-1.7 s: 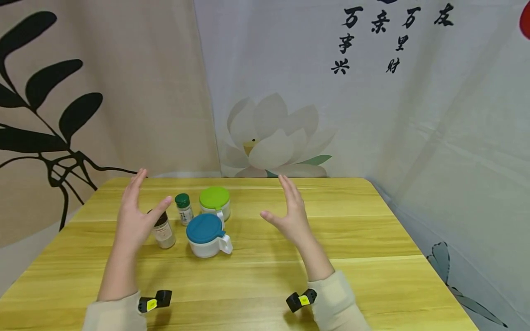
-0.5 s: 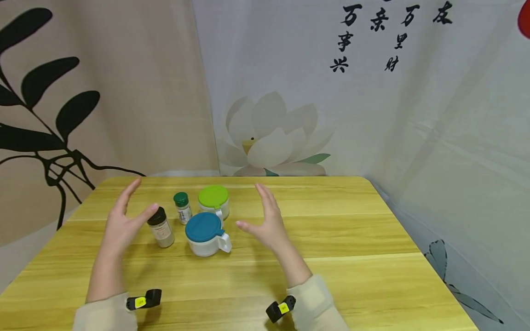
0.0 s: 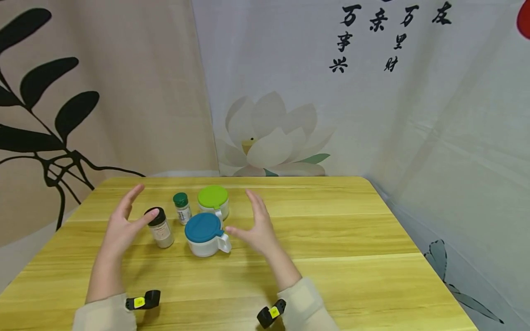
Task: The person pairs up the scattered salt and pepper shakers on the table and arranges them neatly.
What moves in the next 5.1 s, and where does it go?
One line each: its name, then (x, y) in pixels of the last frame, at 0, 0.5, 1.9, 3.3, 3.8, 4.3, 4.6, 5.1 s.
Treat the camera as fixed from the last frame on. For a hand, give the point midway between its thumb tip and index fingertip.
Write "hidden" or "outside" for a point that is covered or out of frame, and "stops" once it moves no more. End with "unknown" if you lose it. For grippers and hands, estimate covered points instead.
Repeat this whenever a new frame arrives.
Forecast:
left hand: (144, 196) (147, 200) (152, 209) (152, 212) stops
right hand: (231, 207) (223, 211) (209, 224) (202, 228) stops

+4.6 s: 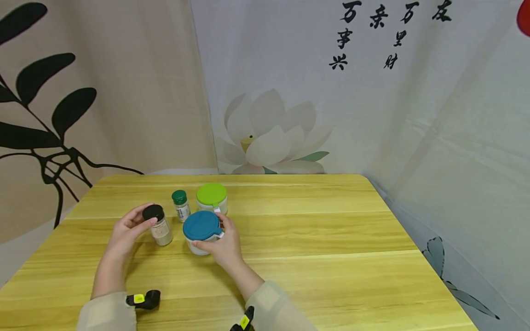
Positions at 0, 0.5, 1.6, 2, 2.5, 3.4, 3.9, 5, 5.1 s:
clear shaker with black cap: (158, 225) (158, 226) (158, 226) (155, 223) (155, 221) (159, 216) (163, 213) (175, 208) (177, 207)
white seasoning jar with blue lid: (203, 233) (203, 234) (203, 236) (202, 235) (203, 233) (212, 222) (217, 217) (228, 210) (230, 210)
left hand: (151, 212) (151, 212) (151, 211) (148, 209) (148, 207) (151, 201) (155, 198) (168, 193) (170, 193)
right hand: (200, 225) (199, 227) (199, 228) (199, 228) (199, 226) (206, 216) (211, 211) (224, 204) (225, 203)

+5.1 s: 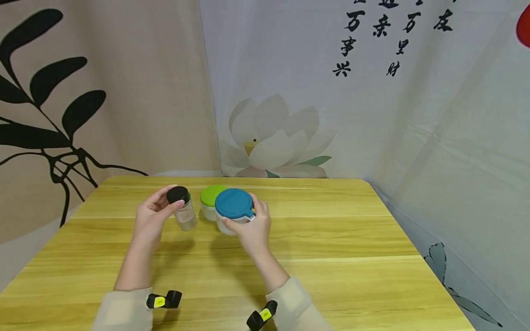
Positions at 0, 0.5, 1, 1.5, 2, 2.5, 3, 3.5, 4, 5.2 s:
clear shaker with black cap: (183, 208) (192, 209) (199, 210) (209, 212) (218, 214) (227, 214) (235, 215) (243, 217) (253, 218) (275, 220)
white seasoning jar with blue lid: (234, 211) (241, 209) (249, 208) (261, 208) (268, 211) (275, 212) (282, 213) (291, 216) (300, 218) (324, 224)
left hand: (176, 193) (185, 194) (193, 196) (203, 198) (214, 201) (223, 201) (231, 202) (239, 204) (250, 205) (272, 207)
right hand: (230, 205) (236, 202) (244, 202) (256, 202) (263, 205) (270, 207) (278, 209) (287, 211) (296, 214) (320, 219)

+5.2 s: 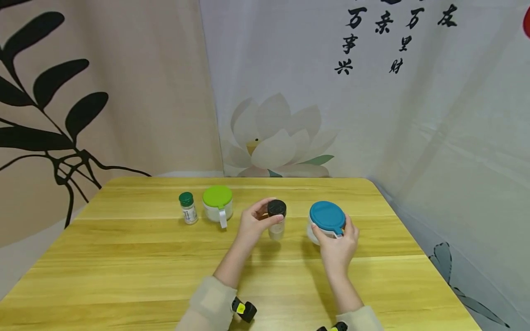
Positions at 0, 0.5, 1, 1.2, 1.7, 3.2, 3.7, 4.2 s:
clear shaker with black cap: (277, 220) (282, 221) (290, 222) (293, 223) (298, 225) (306, 232) stops
white seasoning jar with blue lid: (326, 223) (333, 225) (336, 227) (338, 228) (340, 230) (340, 233) stops
left hand: (274, 207) (281, 208) (288, 209) (291, 210) (297, 212) (305, 221) stops
right hand: (322, 218) (330, 220) (333, 222) (335, 223) (337, 225) (338, 228) stops

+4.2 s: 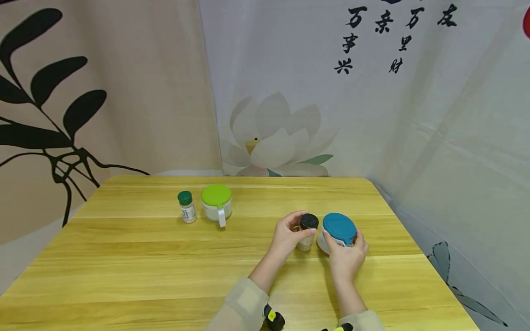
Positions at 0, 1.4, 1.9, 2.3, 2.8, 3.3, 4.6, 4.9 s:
left hand: (307, 220) (309, 220) (308, 219) (309, 219) (306, 217) (304, 215) (301, 212) (298, 212)

